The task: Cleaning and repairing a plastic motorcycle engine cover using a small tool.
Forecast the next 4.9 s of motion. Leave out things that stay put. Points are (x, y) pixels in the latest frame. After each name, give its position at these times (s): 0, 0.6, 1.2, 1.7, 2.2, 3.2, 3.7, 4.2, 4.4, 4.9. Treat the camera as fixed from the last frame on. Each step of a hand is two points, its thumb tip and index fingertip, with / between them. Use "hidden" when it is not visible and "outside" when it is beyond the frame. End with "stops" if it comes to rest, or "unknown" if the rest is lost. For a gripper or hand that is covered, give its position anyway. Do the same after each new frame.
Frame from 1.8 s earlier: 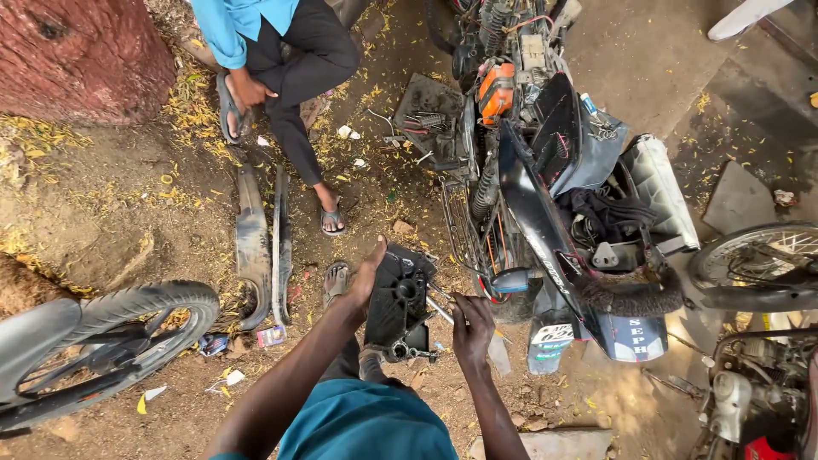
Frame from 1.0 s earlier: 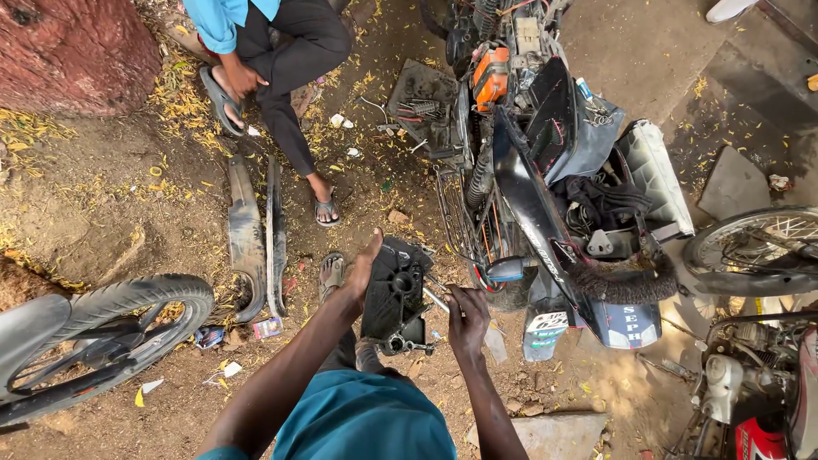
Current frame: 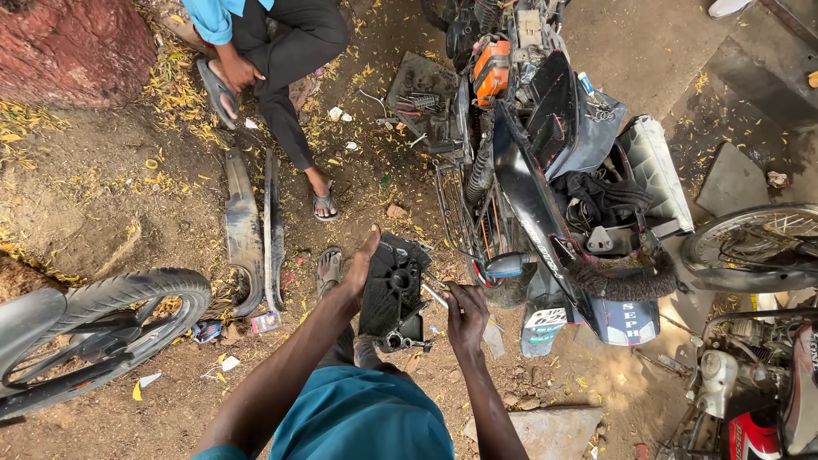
black plastic engine cover: (395, 291) (395, 292) (394, 292) (395, 292) (399, 291) (402, 290) (400, 289) (412, 282) (418, 282) (422, 275)
yellow-handled screwdriver: (445, 304) (445, 303) (445, 303) (444, 301) (447, 303) (449, 305) (448, 303) (457, 288) (460, 289) (460, 278)
left hand: (373, 230)/(405, 251) (373, 229)/(414, 250) (372, 231)/(406, 251) (373, 231)/(408, 252) (380, 229)/(418, 255) (385, 229)/(419, 252) (382, 228)/(417, 254) (396, 220)/(434, 247) (406, 218)/(439, 247) (409, 213)/(435, 230)
right hand: (447, 293)/(448, 283) (445, 293)/(448, 282) (446, 293)/(448, 282) (447, 293)/(448, 283) (446, 294)/(448, 284) (448, 294)/(451, 283) (448, 292)/(449, 282) (455, 289)/(458, 279) (460, 290)/(463, 279) (462, 281)/(463, 270)

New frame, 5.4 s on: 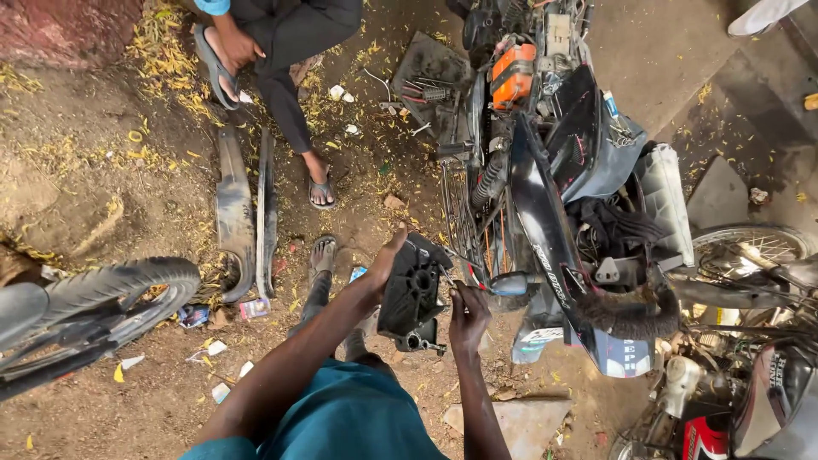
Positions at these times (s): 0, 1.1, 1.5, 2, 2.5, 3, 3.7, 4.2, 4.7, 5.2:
black plastic engine cover: (413, 290) (406, 255) (406, 233) (348, 196) (366, 190) (387, 151) (476, 105) (443, 108) (374, 133) (348, 142)
yellow-handled screwdriver: (455, 289) (455, 257) (468, 250) (466, 170) (464, 65) (488, 166) (486, 192) (484, 211) (439, 234) (441, 166)
left hand: (399, 227)/(435, 260) (393, 194)/(419, 217) (389, 170)/(424, 207) (321, 130)/(342, 130) (338, 125)/(375, 145) (365, 92)/(390, 108) (418, 31)/(480, 43) (388, 34)/(450, 53) (322, 59)/(356, 76) (294, 75)/(322, 89)
right hand: (455, 291)/(456, 282) (455, 260)/(457, 251) (469, 250)/(466, 245) (508, 78)/(506, 86) (461, 72)/(463, 63) (428, 114)/(424, 111) (377, 159)/(378, 154) (376, 167)/(375, 163) (375, 177)/(372, 174) (439, 163)/(435, 172)

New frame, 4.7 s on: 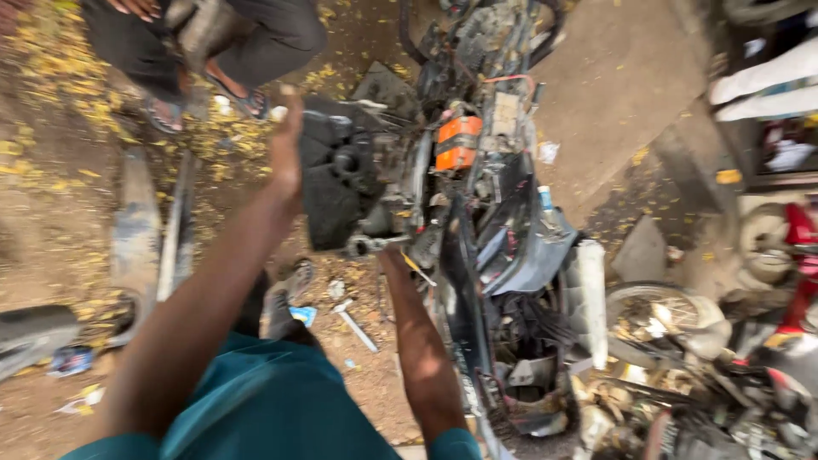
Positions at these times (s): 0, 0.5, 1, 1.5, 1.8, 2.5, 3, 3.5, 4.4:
black plastic engine cover: (343, 174) (314, 178) (367, 222) (385, 239) (395, 245) (431, 232) (420, 241) (417, 244) (428, 253)
yellow-handled screwdriver: (414, 266) (421, 191) (415, 225) hidden hidden hidden hidden hidden (465, 272)
left hand: (284, 93)/(325, 109) (253, 106)/(288, 116) (344, 154)/(373, 176) (370, 170)/(402, 192) (386, 174)/(417, 197) (415, 170)/(433, 187) (413, 177)/(426, 185) (417, 182)/(428, 185) (436, 192)/(431, 191)
right hand: (349, 201)/(346, 197) (419, 189)/(415, 197) (419, 236)/(415, 227) (418, 244)/(402, 237) (429, 251)/(425, 248) (433, 273)/(444, 272) (447, 270)/(445, 260) (445, 267)/(447, 249) (461, 285)/(455, 278)

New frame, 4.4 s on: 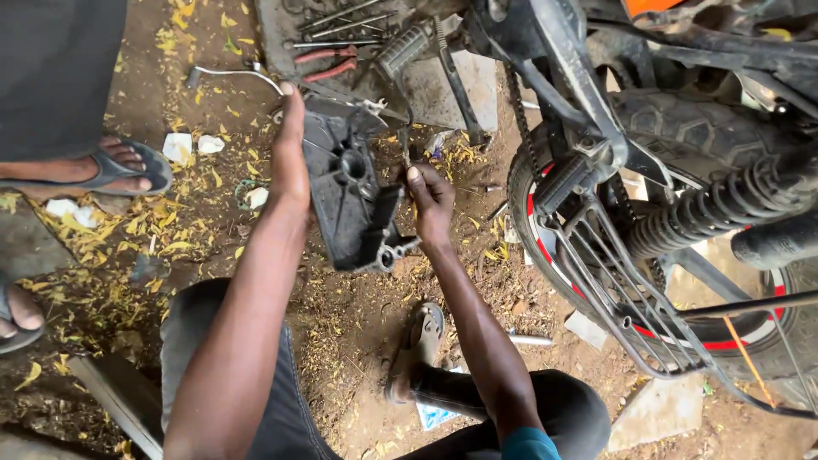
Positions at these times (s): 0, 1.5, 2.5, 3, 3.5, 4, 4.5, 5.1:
yellow-handled screwdriver: (408, 158) (433, 160) (429, 158) (430, 146) (452, 147) (481, 120) (422, 167) (432, 167)
left hand: (290, 95)/(290, 95) (292, 103)/(299, 95) (289, 97)/(293, 91) (288, 106)/(294, 95) (286, 93)/(291, 94) (280, 98)/(300, 96) (270, 98)/(311, 98) (269, 93)/(313, 96)
right hand: (414, 176)/(402, 174) (433, 164)/(433, 148) (425, 164)/(428, 145) (420, 165)/(427, 148) (459, 149)/(447, 142) (486, 125)/(488, 108) (415, 165)/(412, 150) (416, 164)/(415, 150)

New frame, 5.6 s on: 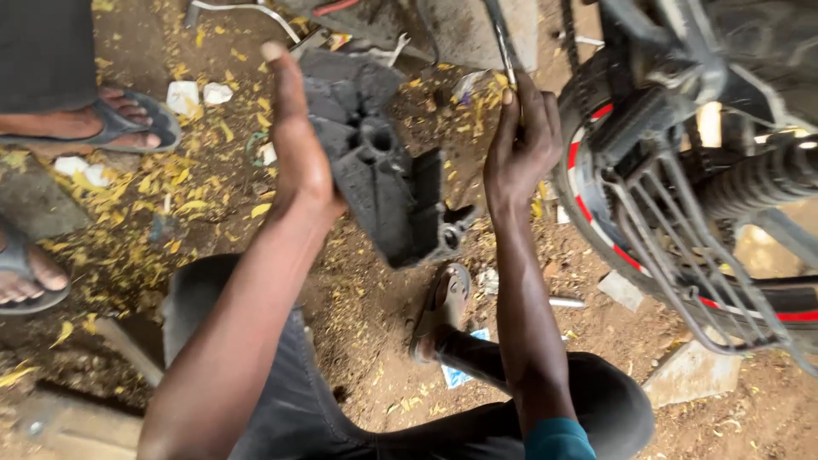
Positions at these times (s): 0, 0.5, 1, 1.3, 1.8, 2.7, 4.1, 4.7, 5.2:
black plastic engine cover: (376, 156) (372, 174) (378, 195) (370, 191) (375, 182) (371, 190) (376, 190) stops
yellow-handled screwdriver: (514, 89) (477, 125) (454, 148) (442, 161) (457, 146) (461, 147) (529, 160) (527, 151) (531, 143)
left hand: (258, 56)/(313, 52) (253, 91)/(326, 88) (276, 111)/(348, 98) (264, 101)/(344, 90) (266, 97)/(307, 85) (254, 89)/(346, 80) (273, 90)/(361, 85) stops
right hand: (515, 96)/(520, 76) (477, 132)/(471, 121) (459, 149)/(449, 145) (447, 163)/(436, 155) (462, 152)/(448, 143) (484, 125)/(468, 114) (530, 139)/(526, 133) (530, 134)/(523, 131) (531, 135)/(533, 133)

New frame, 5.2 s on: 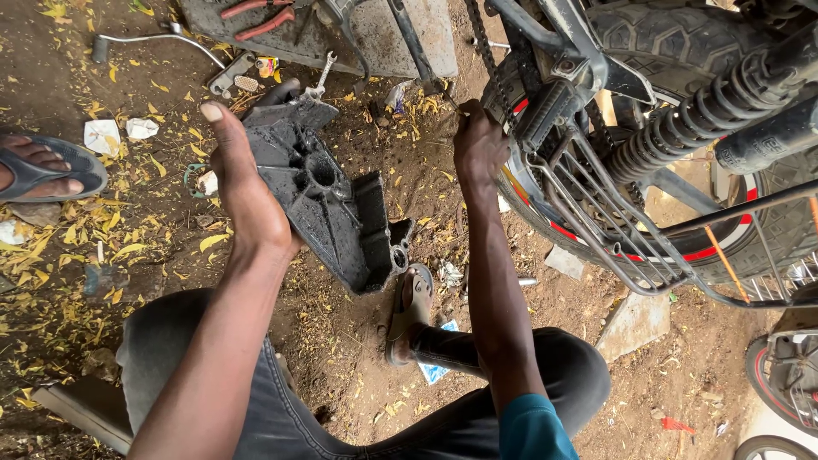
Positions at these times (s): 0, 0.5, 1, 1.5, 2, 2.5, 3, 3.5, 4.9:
black plastic engine cover: (323, 192) (323, 193) (325, 193) (325, 194) (321, 195) (314, 195) (322, 191) (302, 93) (241, 133)
yellow-handled screwdriver: (468, 121) (471, 118) (471, 117) (469, 116) (477, 121) (470, 131) (442, 141) (417, 193) (389, 171)
left hand: (192, 108)/(286, 91) (199, 107)/(291, 94) (200, 107)/(285, 95) (201, 109)/(289, 94) (198, 112)/(287, 100) (195, 119)/(270, 107) (230, 105)/(226, 99) (223, 18)/(248, 6) (153, 36)/(208, 26)
right hand: (467, 114)/(468, 111) (471, 108)/(466, 108) (475, 107)/(468, 108) (471, 109)/(467, 109) (481, 115)/(476, 113) (463, 112)/(455, 103) (448, 146)/(447, 132) (450, 161)/(446, 160) (397, 159)/(392, 151)

